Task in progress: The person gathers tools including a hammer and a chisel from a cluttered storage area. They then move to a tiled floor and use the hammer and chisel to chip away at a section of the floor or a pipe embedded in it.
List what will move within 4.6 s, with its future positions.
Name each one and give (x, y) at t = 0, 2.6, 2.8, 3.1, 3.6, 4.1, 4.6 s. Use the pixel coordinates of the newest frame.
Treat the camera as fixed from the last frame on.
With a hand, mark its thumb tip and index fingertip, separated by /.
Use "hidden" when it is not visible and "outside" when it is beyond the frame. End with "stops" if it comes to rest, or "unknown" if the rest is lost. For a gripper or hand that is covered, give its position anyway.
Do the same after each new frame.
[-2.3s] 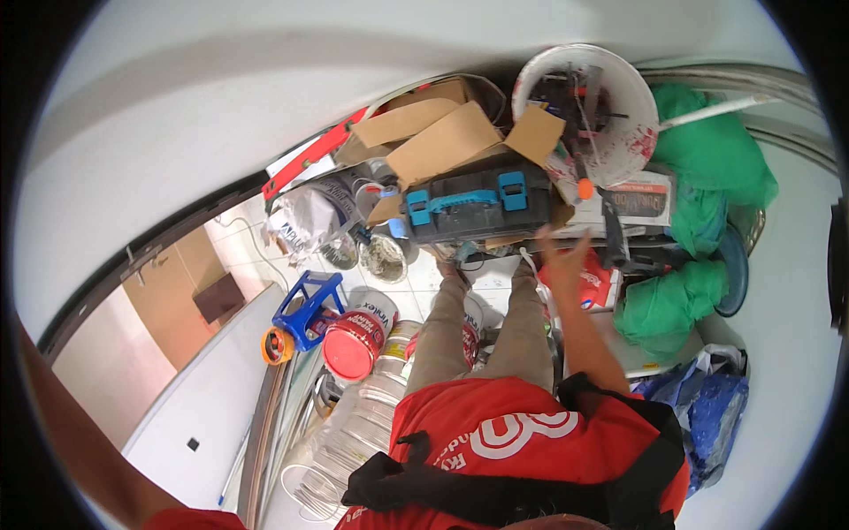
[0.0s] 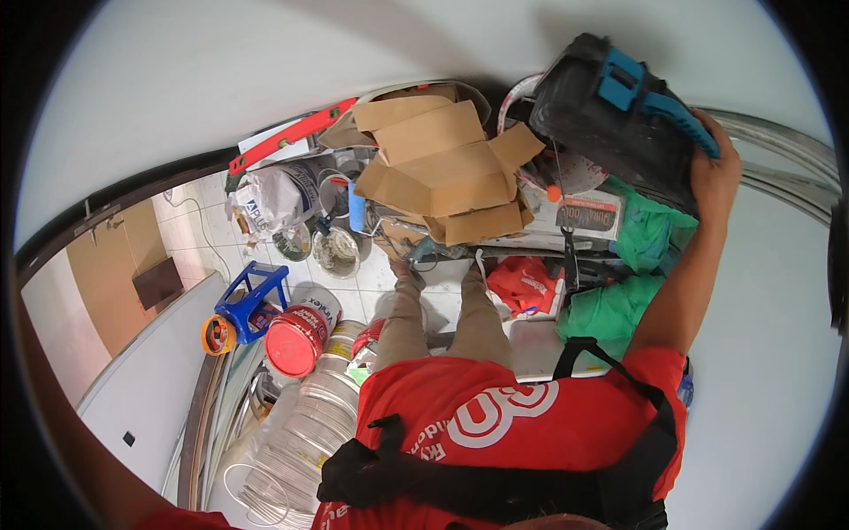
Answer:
black toolbox with teal handle: (621, 122) (573, 113) stops
right hand: (701, 128)/(697, 110) (610, 61)/(628, 47) (618, 77)/(639, 57) (601, 214)/(617, 193) (572, 264)/(588, 233) (575, 249)/(592, 231) (489, 264)/(495, 242)

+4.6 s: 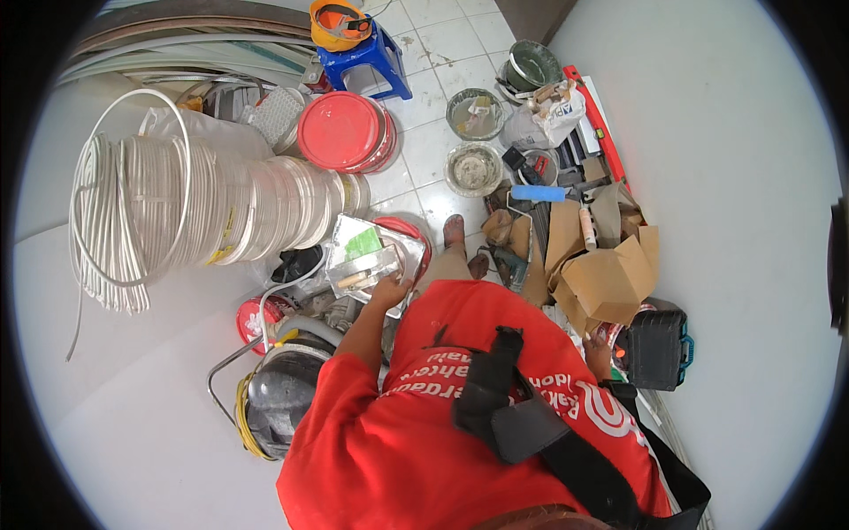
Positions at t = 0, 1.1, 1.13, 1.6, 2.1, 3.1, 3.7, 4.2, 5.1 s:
empty dark green bucket: (532, 68) (532, 68) (532, 68) (532, 68) (532, 68) (532, 68) (532, 68) (530, 70) (440, 65)
left hand: (412, 280)/(396, 271) (419, 140)/(409, 135) (416, 137)/(407, 133) (406, 99)/(400, 98) (433, 47)/(427, 50) outside outside (519, 56)/(507, 56) (468, 0)/(483, 10)
right hand: (583, 339)/(590, 334) (541, 115)/(545, 114) (538, 105)/(542, 104) (549, 98)/(555, 99) (542, 91)/(550, 98) (511, 65)/(508, 79) (471, 36)/(466, 46) (444, 29)/(440, 34) (413, 53)/(409, 58)

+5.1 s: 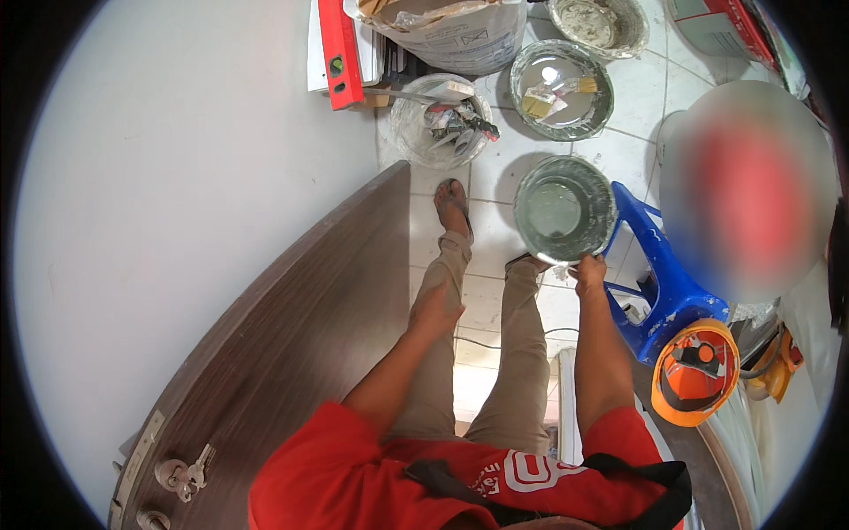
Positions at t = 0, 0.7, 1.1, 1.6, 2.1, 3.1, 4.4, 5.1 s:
empty dark green bucket: (564, 209) (586, 192) stops
long plaster-coated tool with black and red end: (472, 122) (472, 122) (472, 122) (472, 122) (473, 141) (431, 116) (435, 132) (439, 130)
left hand: (463, 309)/(443, 280) (482, 459)/(495, 444) (456, 460)/(465, 454) (462, 209)/(454, 197) (445, 93)/(458, 70) (416, 113)/(396, 74) (394, 104)/(403, 89) (405, 109)/(410, 94)
right hand: (582, 251)/(585, 247) (539, 309)/(539, 302) (492, 470)/(487, 462) (485, 150)/(500, 130) (516, 152)/(512, 134) (464, 140)/(462, 117) (461, 138)/(446, 139) (463, 142)/(454, 133)

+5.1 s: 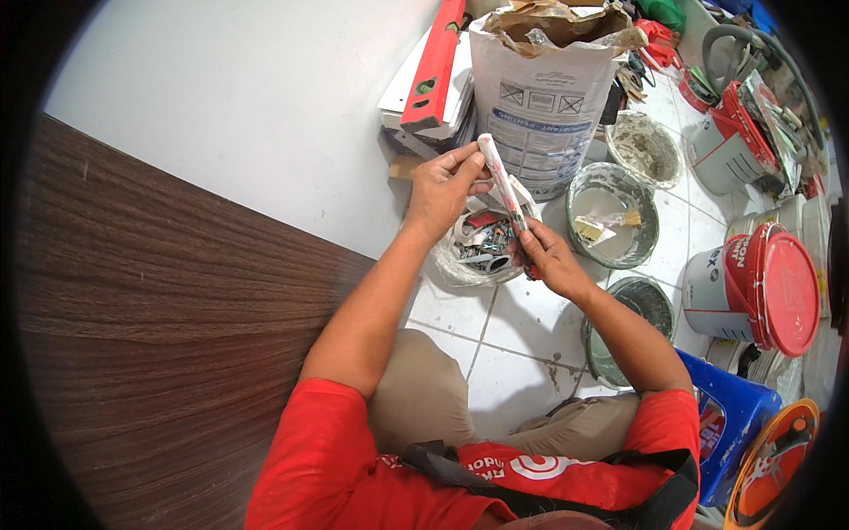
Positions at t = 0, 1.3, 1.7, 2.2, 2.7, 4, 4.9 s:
long plaster-coated tool with black and red end: (508, 200) (385, 239) (370, 230) (362, 229) (353, 228) (352, 212) (395, 226)
flat off-white block: (524, 197) (497, 193) (511, 189) (523, 193) (520, 224) stops
left hand: (483, 157)/(487, 152) (362, 198)/(359, 169) (342, 192)/(339, 165) (340, 195)/(331, 167) (329, 199)/(332, 172) (344, 201)/(353, 172) (383, 171)/(383, 161)
right hand: (525, 231)/(510, 227) (516, 199)/(523, 172) (525, 183)/(532, 168) (536, 185)/(548, 167) (491, 231)/(480, 219) (464, 244)/(470, 242) (493, 176)/(474, 177)

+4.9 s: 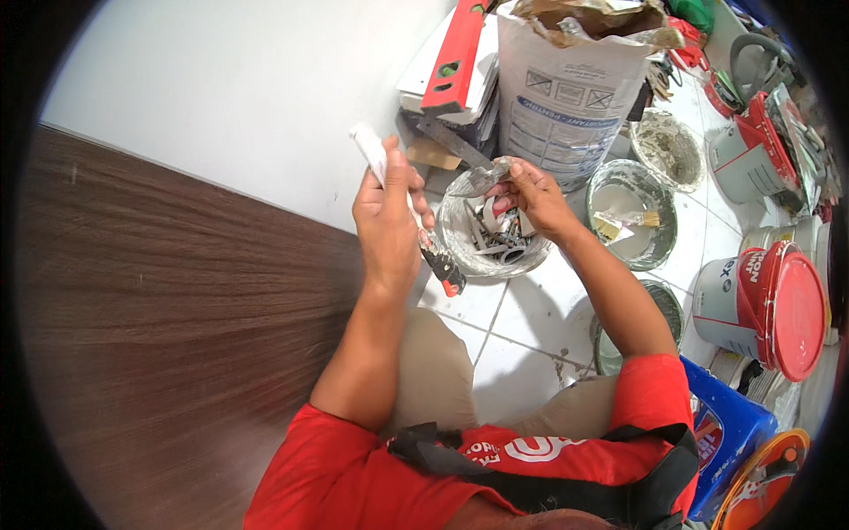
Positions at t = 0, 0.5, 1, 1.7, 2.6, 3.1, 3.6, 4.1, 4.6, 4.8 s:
long plaster-coated tool with black and red end: (410, 215) (488, 231) (464, 217) (430, 224) (418, 224) (411, 229) (410, 229) (407, 225) (428, 225) (443, 228)
short stained chisel: (486, 176) (540, 171) (514, 182) (452, 181) (417, 183) (418, 191) (419, 193) (411, 187) (433, 178) (451, 185)
flat off-white block: (527, 221) (527, 221) (527, 221) (527, 221) (538, 214) (542, 202) (474, 225) (482, 218) stops
left hand: (399, 158)/(399, 145) (511, 171)/(518, 173) (502, 175)/(493, 173) (429, 162)/(436, 155) (388, 162)/(411, 157) (394, 161)/(410, 159) (392, 164)/(407, 158) (379, 163)/(404, 159) (397, 162)/(423, 150) (412, 162)/(438, 148)
right hand: (513, 166)/(493, 165) (594, 169)/(560, 145) (541, 189)/(523, 174) (537, 189)/(531, 187) (550, 203)/(552, 202) (555, 201)/(552, 169) (501, 214)/(488, 189) (512, 221)/(513, 221) (515, 221)/(510, 217) (524, 208)/(518, 204)

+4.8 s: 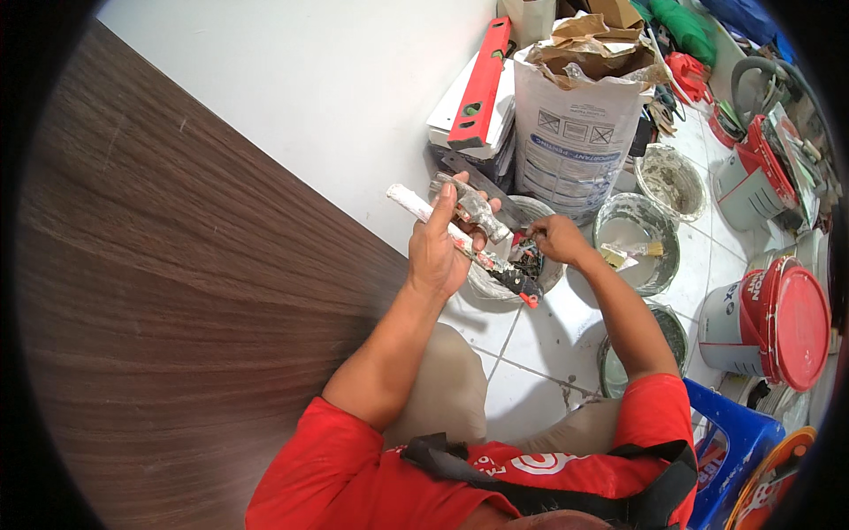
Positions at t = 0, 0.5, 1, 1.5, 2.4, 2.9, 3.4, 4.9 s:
long plaster-coated tool with black and red end: (464, 245) (473, 248) (475, 246) (481, 247) (497, 251) (509, 253) (509, 250) (681, 60)
short stained chisel: (474, 208) (483, 208) (499, 203) (518, 203) (506, 208) (517, 210) (538, 207) (690, 55)
thin metal nail: hidden (546, 214) (554, 209) (564, 204) (567, 198) (569, 196) hidden hidden
left hand: (442, 186)/(463, 176) (462, 188)/(476, 195) (477, 191)/(482, 191) (493, 199)/(486, 181) (482, 187)/(498, 185) (489, 185)/(513, 190) (533, 218)/(528, 204) (653, 4)/(667, 34)
right hand: (536, 239)/(531, 235) (553, 198)/(543, 200) (533, 201)/(515, 222) (535, 215)/(534, 201) (544, 198)/(525, 204) (563, 191)/(560, 179) (557, 210)/(553, 193) (755, 480)/(745, 480)

